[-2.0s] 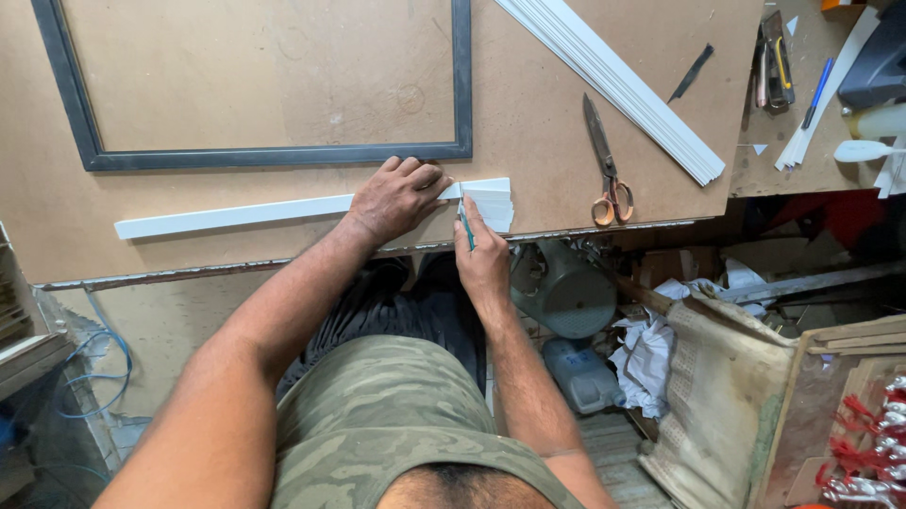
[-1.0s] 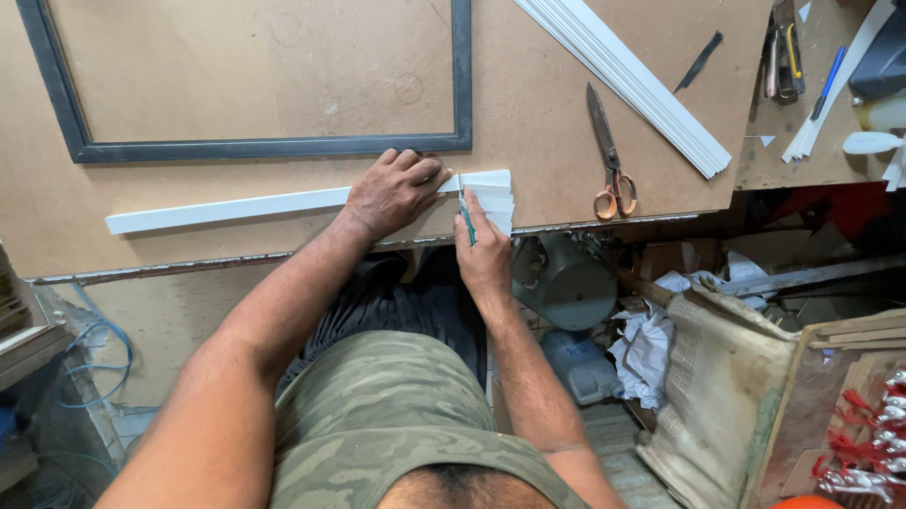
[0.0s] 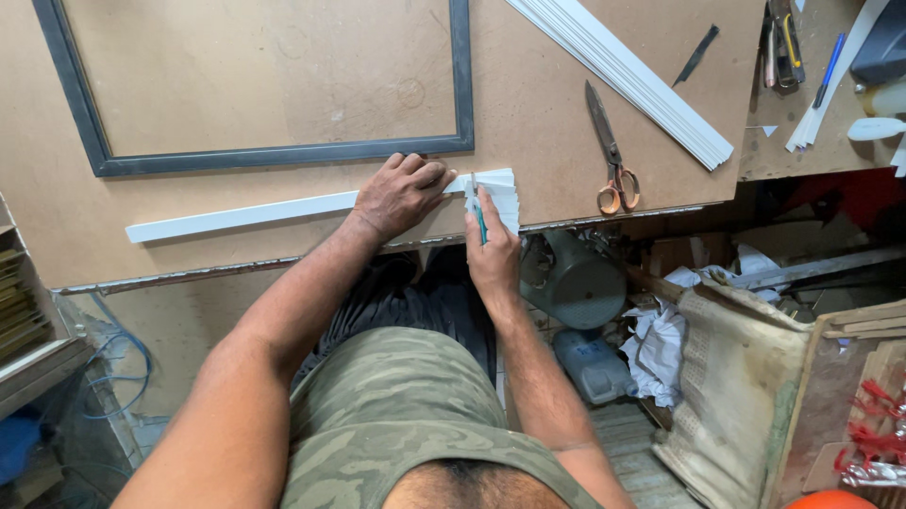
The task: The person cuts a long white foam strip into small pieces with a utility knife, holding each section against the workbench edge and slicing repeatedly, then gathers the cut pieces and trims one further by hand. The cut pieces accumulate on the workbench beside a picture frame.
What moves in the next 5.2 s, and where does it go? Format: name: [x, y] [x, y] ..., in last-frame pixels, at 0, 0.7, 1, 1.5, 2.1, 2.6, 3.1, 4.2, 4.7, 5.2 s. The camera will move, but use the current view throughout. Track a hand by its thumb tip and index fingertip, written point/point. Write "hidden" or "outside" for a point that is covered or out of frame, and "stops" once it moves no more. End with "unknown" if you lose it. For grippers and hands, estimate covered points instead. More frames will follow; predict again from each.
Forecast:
teal utility knife: [480, 221] [468, 240] [481, 225] [468, 221] [471, 221] [468, 231] [472, 219] [477, 187] [535, 254] [467, 214]
bunch of short white foam pieces: [498, 204] [498, 204] [498, 204] [498, 204] [498, 204] [498, 204] [498, 204] [513, 193] [532, 272] hidden
right hand: [471, 216]/[482, 186] [461, 235]/[468, 203] [470, 220]/[483, 190] [461, 219]/[469, 188] [463, 215]/[471, 184] [458, 224]/[466, 191] [464, 216]/[473, 184] [465, 192]/[486, 169] [522, 246]/[539, 240] [459, 221]/[470, 184]

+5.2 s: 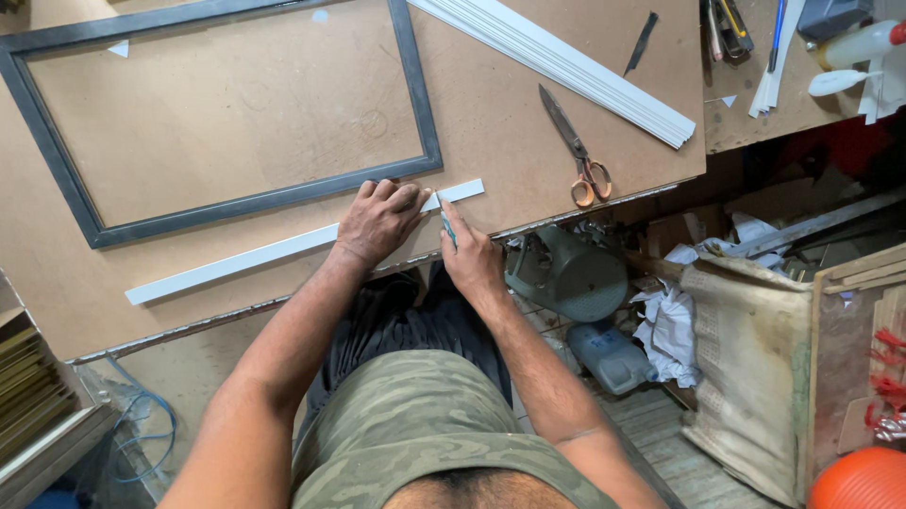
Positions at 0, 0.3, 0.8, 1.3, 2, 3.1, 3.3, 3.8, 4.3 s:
teal utility knife: [447, 226] [447, 229] [462, 234] [448, 235] [452, 229] [451, 234] [447, 232] [454, 240] [466, 209]
right hand: [442, 234]/[445, 197] [443, 233]/[444, 200] [455, 232]/[463, 198] [442, 235]/[444, 201] [446, 231]/[451, 196] [442, 236]/[448, 202] [442, 234]/[443, 200] [450, 244]/[457, 211] [453, 216]/[477, 186]

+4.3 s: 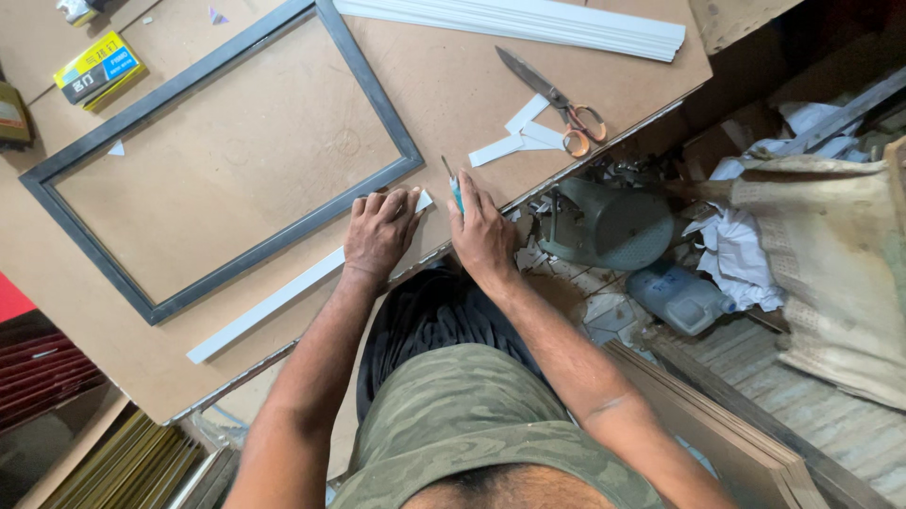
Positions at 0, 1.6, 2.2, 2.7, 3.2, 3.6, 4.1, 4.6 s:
teal utility knife: [457, 194] [481, 150] stops
stack of long white foam strips: [311, 276] [363, 220] outside outside outside stops
left hand: [418, 217]/[416, 188] [324, 258]/[307, 251] outside [554, 65]/[539, 14] [522, 101]/[502, 61] outside outside outside
right hand: [448, 204]/[464, 167] [430, 222]/[427, 214] [652, 38]/[631, 31] outside outside outside [682, 14]/[670, 27] [626, 40]/[630, 2]

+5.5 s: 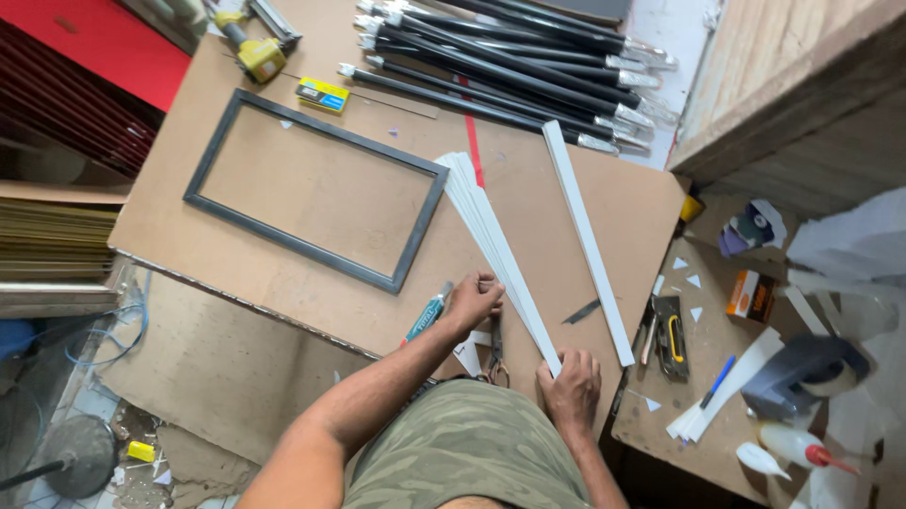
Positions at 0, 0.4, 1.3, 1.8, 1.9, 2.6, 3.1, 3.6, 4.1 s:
fanned bundle of long white foam strips: [498, 259] [502, 270] [466, 165] [260, 236] [265, 209] [330, 290] [329, 277] [327, 261] [200, 288]
left hand: [506, 282]/[496, 273] [511, 283]/[484, 274] [426, 236]/[450, 227] [278, 280]/[288, 268] [279, 290]/[288, 280] [244, 317]/[259, 313] [251, 320]/[260, 320] [232, 315]/[245, 315] [246, 313]/[244, 301]
right hand: [547, 364]/[560, 356] [548, 365]/[558, 351] [455, 351]/[458, 337] [337, 314]/[343, 302] [340, 311]/[343, 293] [331, 319]/[342, 301] [316, 321]/[330, 297] [309, 321]/[321, 304] [248, 336]/[243, 317]

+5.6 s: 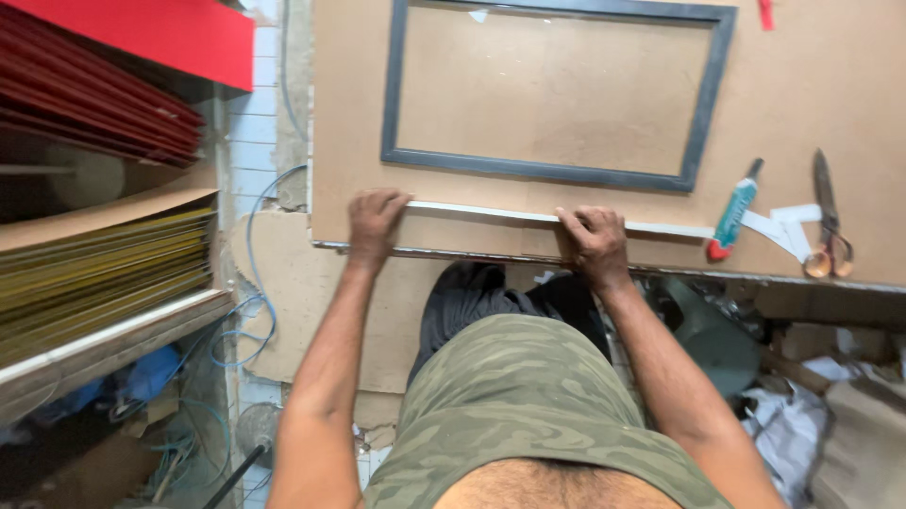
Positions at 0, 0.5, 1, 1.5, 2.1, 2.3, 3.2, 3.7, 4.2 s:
fanned bundle of long white foam strips: [531, 215] [523, 218] [507, 214] [504, 226] [493, 225] [493, 224] [519, 227] stops
left hand: [407, 207]/[414, 193] [390, 216]/[404, 201] [385, 220]/[393, 205] [376, 225]/[380, 215] [377, 214]/[350, 198] [378, 215]/[360, 209] stops
right hand: [571, 232]/[559, 211] [669, 235]/[662, 218] [660, 242]/[660, 229] [659, 247]/[669, 224] [641, 246]/[636, 238] [641, 246]/[636, 238] [651, 248]/[656, 241] [654, 248]/[661, 239] [648, 252]/[651, 241]

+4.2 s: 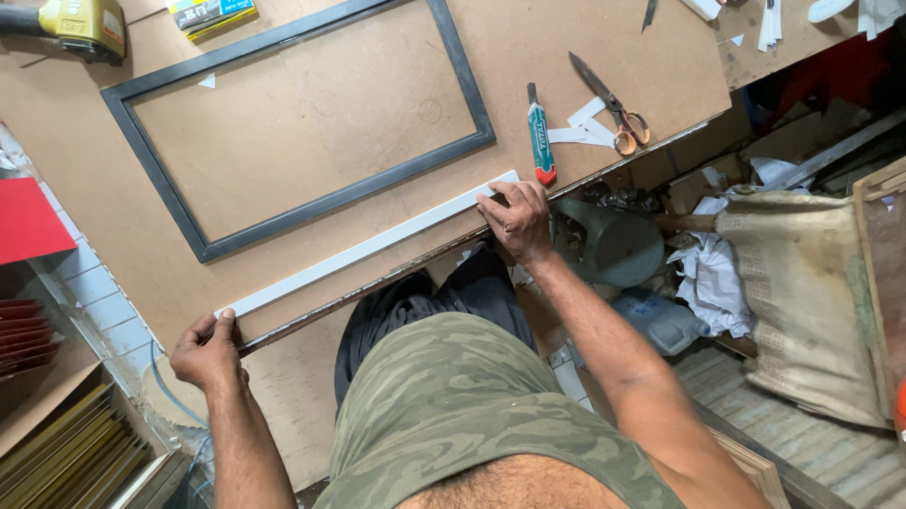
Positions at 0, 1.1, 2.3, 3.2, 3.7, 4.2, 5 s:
teal utility knife: [541, 136] [539, 134] [495, 230] [497, 235] [500, 228] [493, 226] [505, 237]
left hand: [227, 312]/[214, 316] [475, 208]/[468, 192] stops
right hand: [482, 208]/[479, 198] [518, 163]/[541, 138] [488, 231]/[488, 199] [492, 234]/[493, 203] [494, 229]/[496, 200] [489, 228]/[488, 197] [500, 235]/[502, 207]

